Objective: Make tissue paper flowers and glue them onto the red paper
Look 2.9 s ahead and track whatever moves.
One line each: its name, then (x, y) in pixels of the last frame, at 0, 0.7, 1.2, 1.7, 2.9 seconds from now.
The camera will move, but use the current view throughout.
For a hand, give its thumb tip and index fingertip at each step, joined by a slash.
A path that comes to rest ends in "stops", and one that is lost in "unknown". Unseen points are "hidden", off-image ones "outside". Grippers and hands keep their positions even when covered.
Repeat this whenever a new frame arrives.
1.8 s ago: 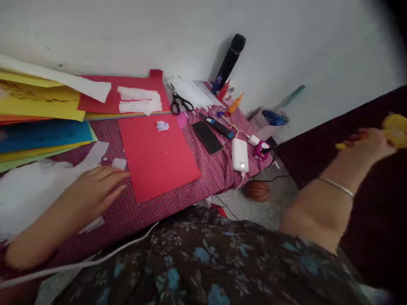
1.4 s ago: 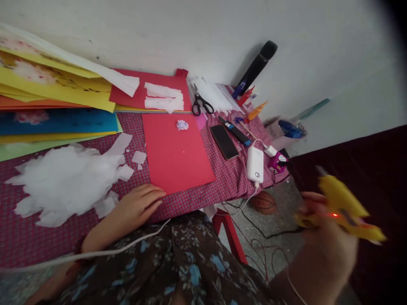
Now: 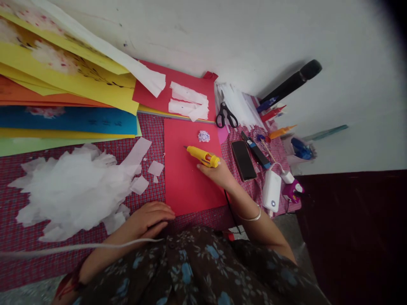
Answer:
yellow hot glue gun: (204, 157) (203, 156) (203, 152) (203, 148) (205, 148)
right hand: (197, 165)/(198, 158) (194, 164)/(196, 156) (193, 165)/(195, 157) (193, 156)/(193, 152) (197, 155)/(194, 147)

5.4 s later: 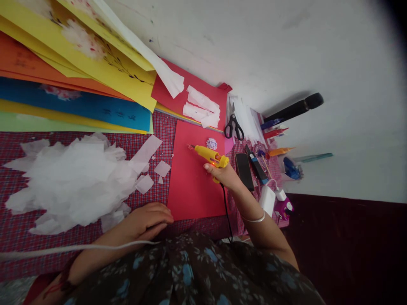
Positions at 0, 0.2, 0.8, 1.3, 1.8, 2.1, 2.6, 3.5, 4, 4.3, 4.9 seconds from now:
yellow hot glue gun: (212, 157) (213, 157) (216, 157) (241, 169) (228, 169) (216, 159) (207, 155) (219, 178) (217, 191) (201, 193) (201, 195)
translucent glue stick: hidden hidden hidden hidden hidden hidden hidden (261, 197) (257, 211) (256, 229) (249, 227)
left hand: (166, 223)/(173, 225) (166, 221)/(174, 224) (166, 223)/(174, 225) (174, 227)/(182, 218) (231, 193)/(227, 186) (223, 181)/(215, 181) (214, 174)/(210, 177) (225, 206)/(219, 201) (222, 222)/(214, 214) (206, 226)/(203, 219) (208, 227)/(205, 221)
right hand: (203, 164)/(199, 153) (205, 163)/(199, 155) (210, 170)/(201, 161) (246, 177)/(228, 178) (234, 187)/(206, 171) (263, 130)/(255, 128) (261, 123)/(263, 121) (287, 217)/(275, 212) (282, 232)/(271, 226) (277, 247)/(269, 246) (261, 239)/(255, 240)

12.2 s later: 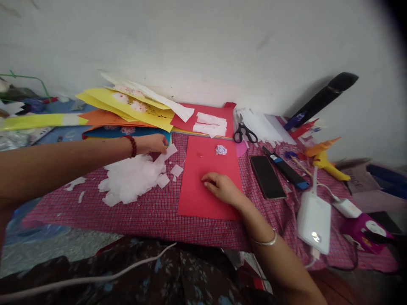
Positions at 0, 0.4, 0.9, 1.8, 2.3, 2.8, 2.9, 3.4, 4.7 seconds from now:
white tissue paper strip: (167, 153) (184, 116) (212, 112) hidden hidden hidden hidden hidden hidden
small white tissue square: (177, 170) (177, 170) (177, 170) (177, 170) (177, 170) (175, 171) (174, 171) (173, 172) (158, 174)
left hand: (171, 150)/(168, 151) (195, 111)/(195, 115) (223, 111)/(223, 112) (136, 113)/(131, 113) (91, 199)/(98, 194) (83, 199)/(90, 194) (80, 200)/(88, 195) (84, 199)/(92, 194) (89, 195)/(93, 193)
right hand: (206, 183)/(200, 182) (206, 183)/(200, 182) (205, 183)/(199, 181) (207, 182)/(201, 181) (204, 180)/(200, 180) (180, 169)/(178, 168) (179, 171)/(178, 172) (175, 169)/(172, 170) (162, 176)/(164, 175)

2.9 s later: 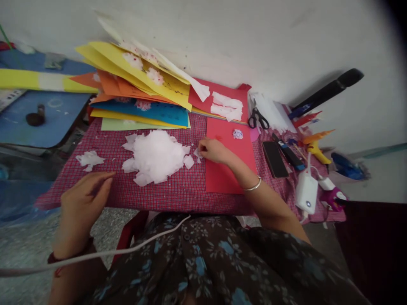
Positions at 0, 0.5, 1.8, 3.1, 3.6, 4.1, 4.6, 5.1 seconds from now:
pile of white tissue squares: (155, 156) (155, 156) (155, 156) (167, 146) (184, 139) (181, 138) (185, 137) (185, 137)
left hand: (111, 181)/(117, 176) (112, 181)/(118, 176) (113, 176)/(116, 174) (162, 144)/(164, 142) (174, 141)/(182, 127) unknown
right hand: (201, 153)/(200, 154) (198, 151)/(194, 152) (193, 158)/(195, 157) (175, 146)/(165, 136) (193, 142)/(190, 135) (194, 147)/(189, 130) (197, 162)/(195, 156) (216, 162)/(206, 160)

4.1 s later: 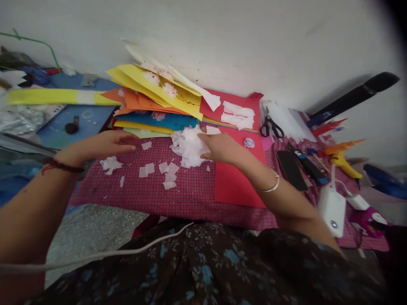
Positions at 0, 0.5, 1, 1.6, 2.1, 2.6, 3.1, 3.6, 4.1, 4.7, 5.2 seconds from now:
small white tissue square: (147, 145) (147, 145) (147, 145) (168, 137) hidden hidden hidden hidden hidden hidden hidden
overlapping pair of white tissue squares: (147, 170) (147, 170) (147, 170) (147, 170) (147, 170) (148, 169) (158, 158) (180, 141) hidden hidden hidden
small white tissue square: (163, 167) (163, 167) (163, 167) (163, 167) (163, 167) (163, 167) (163, 167) (163, 167) (168, 156) hidden hidden
right hand: (204, 155)/(200, 138) (206, 170)/(204, 164) (225, 170)/(216, 168) (224, 170)/(217, 167) (223, 171)/(216, 167) (221, 171)/(215, 167) stops

